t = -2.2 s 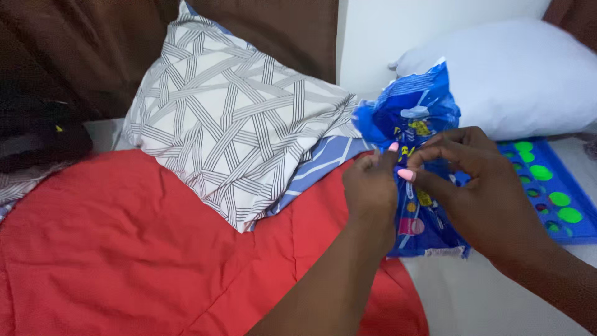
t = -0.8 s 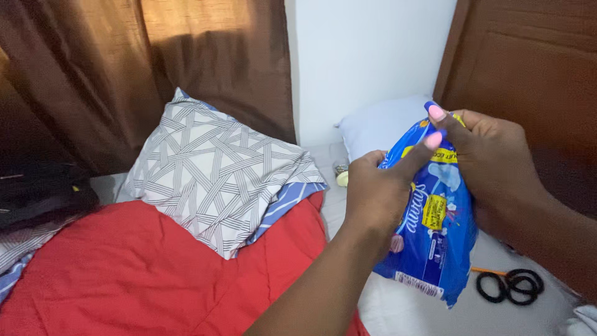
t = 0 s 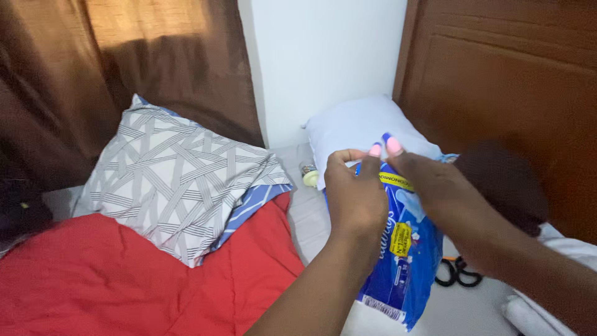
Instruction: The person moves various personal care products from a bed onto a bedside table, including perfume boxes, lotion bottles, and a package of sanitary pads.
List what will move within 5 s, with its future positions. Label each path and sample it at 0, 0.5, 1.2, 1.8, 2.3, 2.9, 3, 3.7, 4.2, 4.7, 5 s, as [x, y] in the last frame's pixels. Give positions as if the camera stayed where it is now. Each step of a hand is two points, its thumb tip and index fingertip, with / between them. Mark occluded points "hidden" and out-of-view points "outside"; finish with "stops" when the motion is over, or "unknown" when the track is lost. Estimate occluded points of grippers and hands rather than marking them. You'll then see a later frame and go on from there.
blue Always sanitary pad package: [399, 243] [484, 257] outside outside hidden hidden hidden hidden hidden hidden hidden
left hand: [375, 149]/[368, 156] [446, 200]/[391, 193] outside/[565, 214] outside unknown
right hand: [396, 151]/[378, 182] [506, 187]/[491, 206] outside outside unknown

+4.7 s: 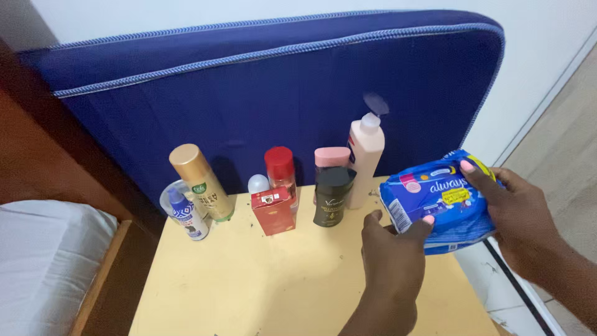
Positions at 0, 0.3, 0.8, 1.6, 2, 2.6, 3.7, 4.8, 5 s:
blue Always sanitary pad package: [440, 202] [438, 211] [424, 205] [405, 203] [404, 203] [401, 200] [400, 188] stops
left hand: [430, 218]/[378, 216] [419, 210]/[395, 205] [422, 220]/[397, 218] [418, 269]/[361, 216] [418, 272]/[363, 212] [407, 267]/[391, 217] [405, 265]/[389, 219] [404, 262]/[386, 221] [403, 259]/[388, 222]
right hand: [470, 169]/[472, 186] [447, 172]/[447, 182] [431, 182]/[441, 194] [399, 225]/[436, 201] [407, 229]/[451, 205] [411, 234]/[419, 217] [411, 234]/[421, 209] [411, 242]/[411, 208] [406, 242]/[406, 207]

